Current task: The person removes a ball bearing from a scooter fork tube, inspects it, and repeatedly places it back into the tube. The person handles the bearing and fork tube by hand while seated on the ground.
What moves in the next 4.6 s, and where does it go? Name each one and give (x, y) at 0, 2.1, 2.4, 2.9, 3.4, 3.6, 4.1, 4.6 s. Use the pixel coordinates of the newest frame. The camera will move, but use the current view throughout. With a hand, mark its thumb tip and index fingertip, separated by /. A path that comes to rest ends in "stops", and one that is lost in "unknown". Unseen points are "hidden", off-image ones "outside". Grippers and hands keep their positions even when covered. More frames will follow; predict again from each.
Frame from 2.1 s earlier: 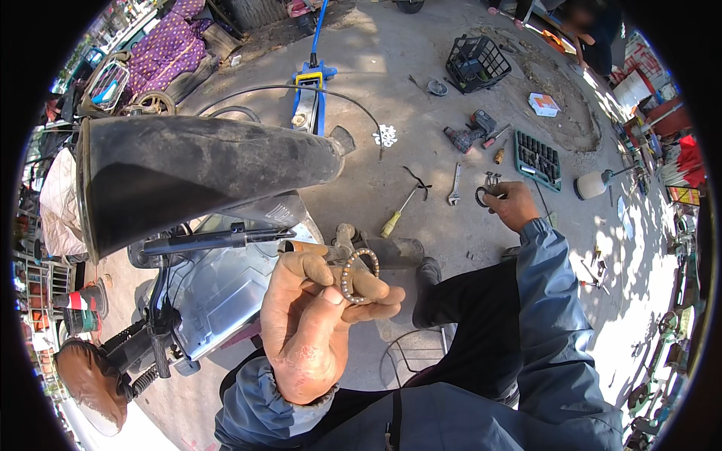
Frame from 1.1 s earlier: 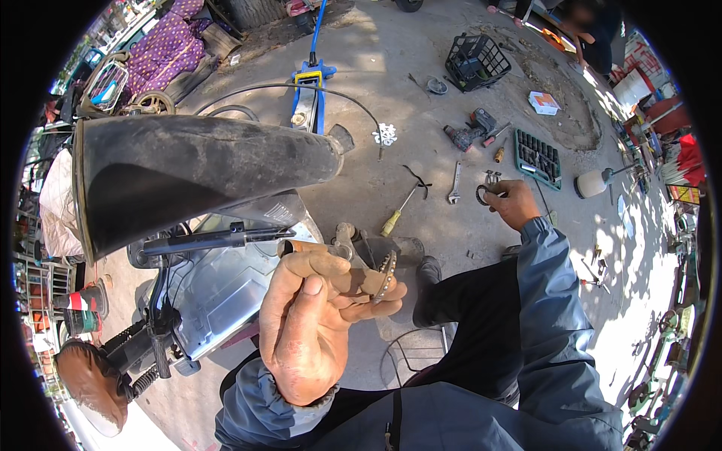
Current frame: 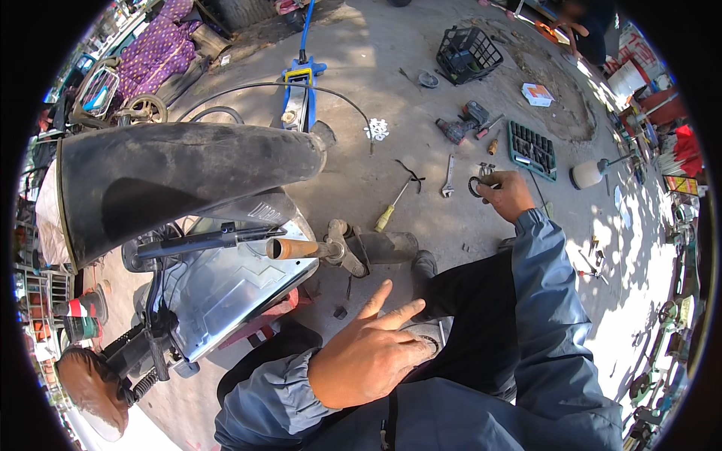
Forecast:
caged ball bearing ring: hidden (332, 270) (326, 259) (304, 295) (300, 318) (299, 324) (295, 306) (294, 306)
left hand: (414, 357)/(424, 346) (301, 307)/(319, 284) (286, 286)/(310, 260) (280, 286)/(313, 259) (280, 303)/(316, 280) (283, 309)/(315, 284) (283, 294)/(314, 276) (272, 295)/(306, 271)

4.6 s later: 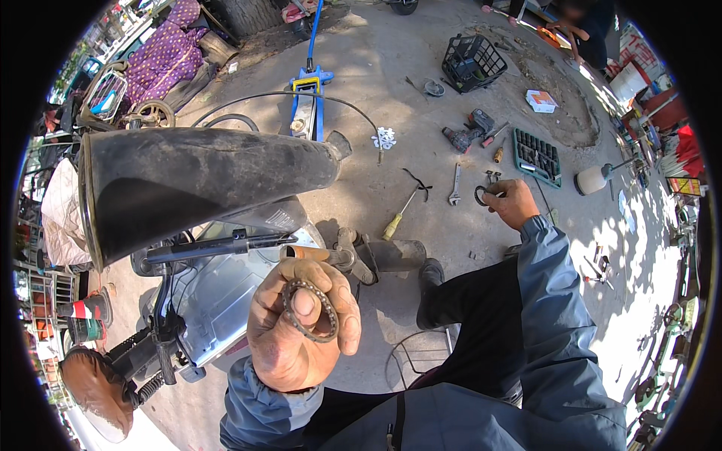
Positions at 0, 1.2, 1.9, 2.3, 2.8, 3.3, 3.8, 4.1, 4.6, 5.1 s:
caged ball bearing ring: (310, 311) (314, 293) (320, 299) (327, 304) (332, 310) (329, 313) (319, 298) (311, 287) (303, 286) (300, 284)
left hand: (289, 300)/(322, 277) (312, 279)/(323, 256) (315, 287)/(329, 261) (316, 293)/(332, 265) (318, 302)/(341, 274) (330, 300)/(345, 281) (319, 287)/(332, 265) (309, 274)/(321, 250) (300, 272)/(316, 254) (295, 269)/(313, 248)

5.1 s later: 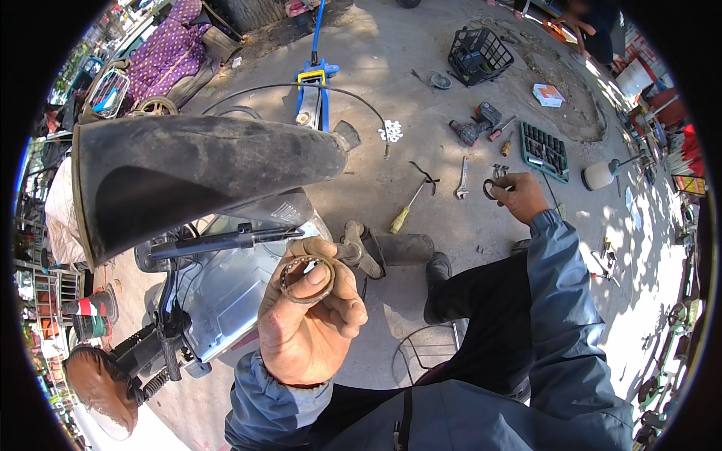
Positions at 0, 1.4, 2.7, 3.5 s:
caged ball bearing ring: (307, 280) (339, 357) (438, 305) (401, 297)
left hand: (302, 263)/(320, 241) (326, 349)/(373, 337) (455, 310)/(453, 295) (419, 311)/(401, 302)
right hand: (495, 188)/(497, 191) (495, 189)/(497, 191) (496, 183)/(503, 181) (479, 179)/(481, 172)

